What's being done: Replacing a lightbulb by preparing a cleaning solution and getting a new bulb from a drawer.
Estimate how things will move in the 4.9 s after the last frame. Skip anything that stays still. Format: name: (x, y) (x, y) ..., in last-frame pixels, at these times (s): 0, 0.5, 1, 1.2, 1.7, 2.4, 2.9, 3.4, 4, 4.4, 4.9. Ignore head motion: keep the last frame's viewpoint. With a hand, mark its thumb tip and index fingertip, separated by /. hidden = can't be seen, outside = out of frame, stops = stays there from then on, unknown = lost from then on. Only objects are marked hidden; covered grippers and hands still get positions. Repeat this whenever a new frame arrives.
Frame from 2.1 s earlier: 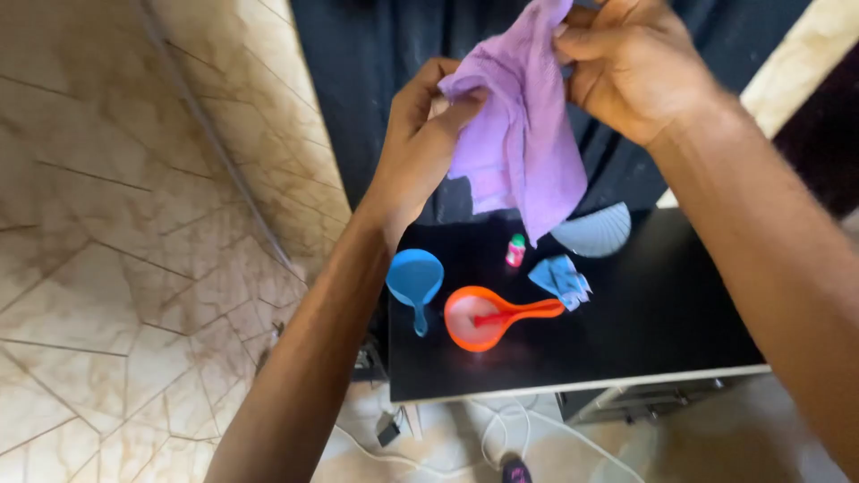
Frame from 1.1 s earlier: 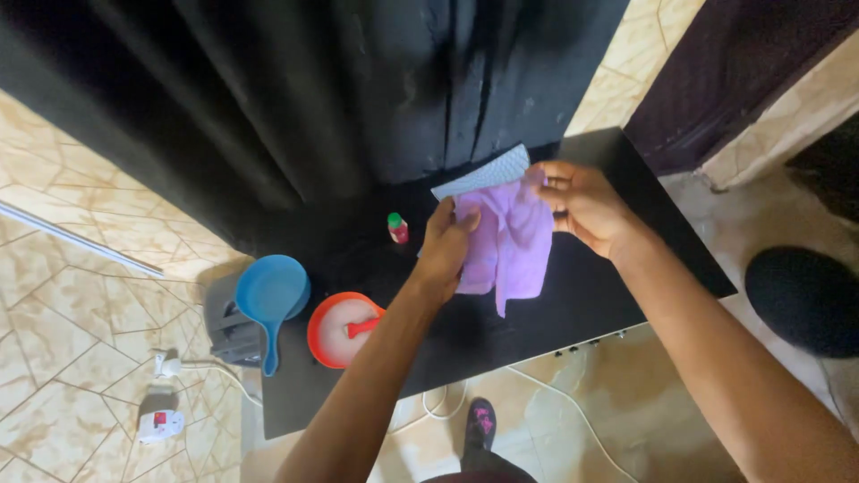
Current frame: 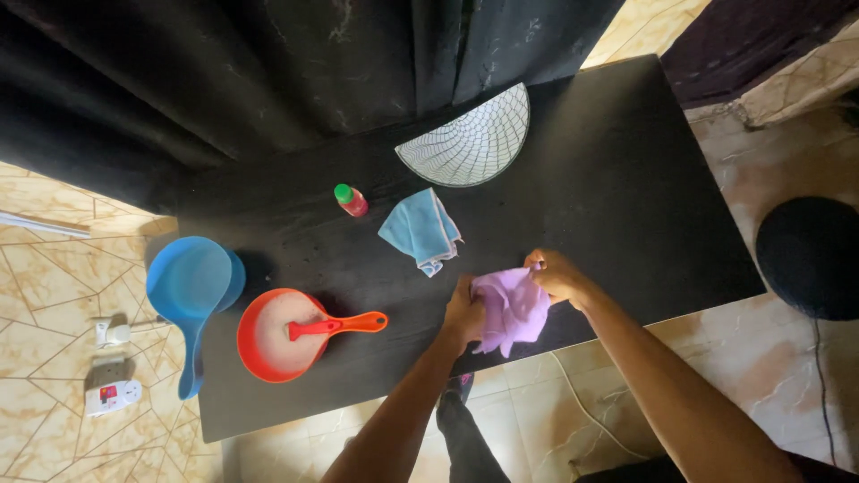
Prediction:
purple cloth: (511, 307) (511, 287) (511, 285) (516, 289) (508, 302) (496, 361) stops
red-handled paintbrush: (311, 329) (311, 329) (311, 329) (311, 329) (311, 329) (311, 329) (311, 329) (311, 329) (298, 332) (280, 344) (279, 337)
left hand: (477, 295)/(480, 284) (492, 287)/(486, 247) (499, 321)/(496, 278) (505, 321)/(505, 279) (505, 346)/(497, 309) (390, 413)/(355, 368) outside outside (227, 435)/(210, 427) (252, 421)/(233, 415) (255, 420)/(239, 414)
right hand: (532, 275)/(524, 268) (529, 265)/(526, 255) (515, 275)/(505, 261) (510, 268)/(506, 257) (502, 274)/(501, 263) (367, 276)/(358, 264) (191, 380)/(184, 371) (267, 367)/(272, 354) (282, 358)/(272, 346) (240, 372)/(231, 361) (245, 367)/(235, 356)

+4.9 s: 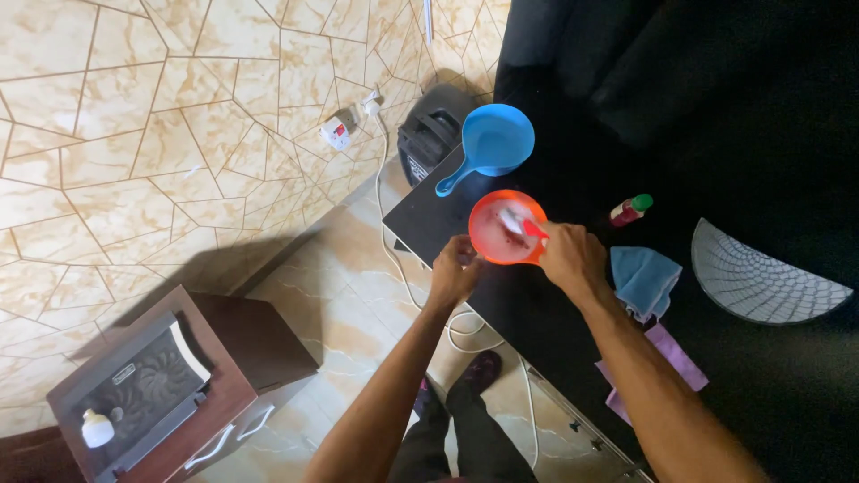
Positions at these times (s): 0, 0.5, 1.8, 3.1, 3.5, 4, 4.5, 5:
red-handled paintbrush: (532, 228) (531, 221) (517, 187) (513, 217) (515, 197) (529, 188) stops
left hand: (483, 255)/(471, 238) (485, 253)/(474, 236) (459, 221)/(453, 210) (456, 211)/(452, 204) stops
right hand: (542, 234)/(540, 219) (545, 236)/(542, 219) (522, 193)/(522, 185) (519, 216)/(516, 207) (526, 207)/(521, 194) (537, 197)/(536, 184) (539, 189)/(539, 178) (540, 182)/(536, 175)

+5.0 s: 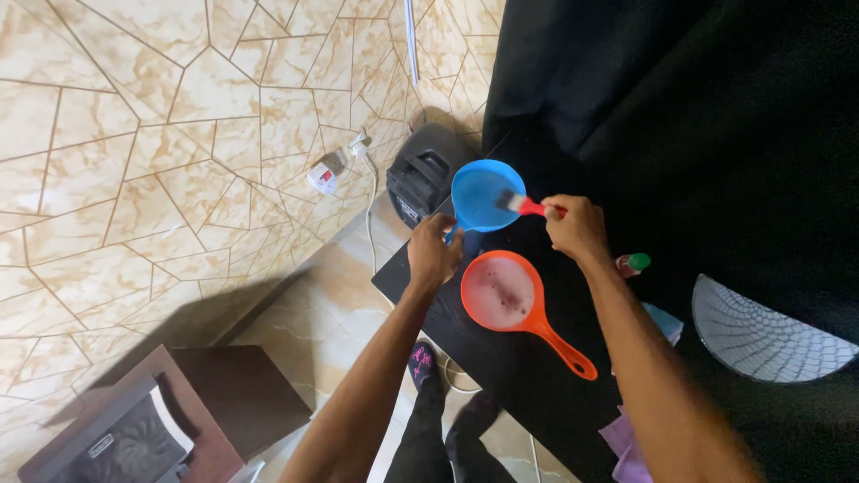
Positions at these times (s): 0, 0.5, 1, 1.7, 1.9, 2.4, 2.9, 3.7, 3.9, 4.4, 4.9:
red-handled paintbrush: (530, 207) (533, 205) (529, 196) (566, 208) (635, 216) (656, 266) (621, 333) (614, 344) (611, 344) (587, 364) (602, 435)
left hand: (458, 233)/(451, 226) (461, 233)/(452, 226) (464, 230)/(457, 224) (501, 230)/(493, 225) (552, 232)/(551, 226) (617, 282)/(619, 270) (605, 333)/(608, 321) (596, 345)/(601, 336) (588, 346)/(597, 336) (595, 342)/(600, 325) (574, 233)/(570, 201)
right hand: (543, 204)/(537, 197) (550, 200)/(542, 199) (547, 202)/(541, 199) (586, 230)/(572, 215) (626, 251)/(617, 228) (636, 293)/(643, 283) (608, 344)/(616, 344) (601, 343)/(609, 357) (597, 341)/(610, 354) (611, 341)/(625, 352) (615, 232)/(634, 227)

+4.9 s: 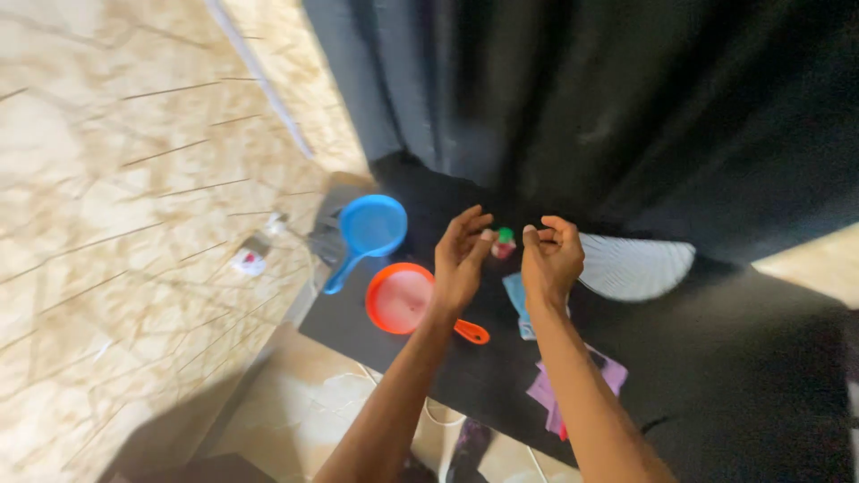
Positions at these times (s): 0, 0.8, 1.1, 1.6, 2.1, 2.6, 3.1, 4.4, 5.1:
left hand: (487, 236)/(480, 209) (86, 428)/(90, 398) outside outside outside outside outside outside outside
right hand: (528, 229)/(543, 220) (201, 311)/(218, 279) (96, 417)/(111, 378) outside outside outside outside outside outside

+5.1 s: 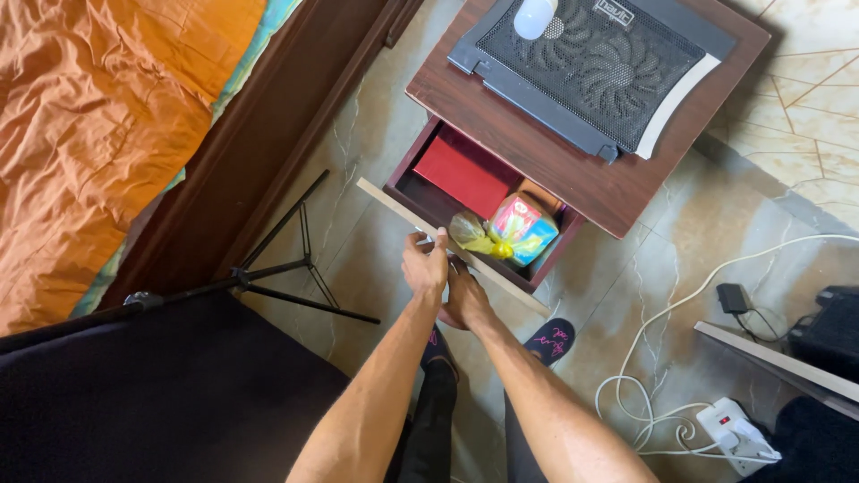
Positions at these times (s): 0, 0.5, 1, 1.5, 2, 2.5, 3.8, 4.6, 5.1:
wooden nightstand drawer: (472, 212) (467, 216) (499, 204) (499, 204) (499, 204) (499, 204) (522, 210) (518, 195) (529, 200)
yellow plastic bag with lightbulb box: (511, 231) (511, 231) (533, 236) (542, 217) (546, 215) (608, 242) (666, 299) (555, 208) (602, 178)
left hand: (444, 233)/(423, 236) (433, 248)/(412, 251) (492, 240)/(479, 224) (482, 235)/(481, 231) (492, 235)/(488, 227) (507, 240)/(505, 235) (533, 256)/(496, 210) (476, 207)/(467, 183) (503, 191)/(482, 164)
right hand: (432, 307)/(444, 255) (429, 321)/(433, 270) (529, 237)/(534, 218) (536, 228)/(542, 206) (548, 207)/(550, 204) (579, 227)/(581, 219) (570, 235)/(561, 229) (560, 265)/(558, 241) (572, 249)/(589, 225)

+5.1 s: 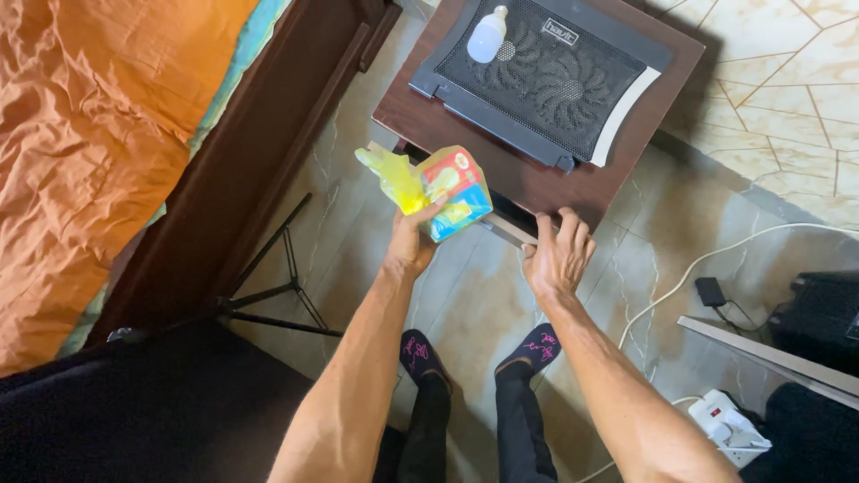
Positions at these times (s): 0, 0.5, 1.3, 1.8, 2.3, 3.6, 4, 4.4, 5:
yellow plastic bag with lightbulb box: (439, 192) (445, 177) (460, 221) (676, 290) outside hidden hidden hidden hidden
left hand: (441, 201)/(427, 177) (448, 188)/(438, 163) (459, 235)/(442, 197) (731, 382)/(682, 223) unknown
right hand: (524, 248)/(536, 223) (534, 239)/(548, 202) (532, 238)/(557, 211) (840, 281)/(733, 218) unknown

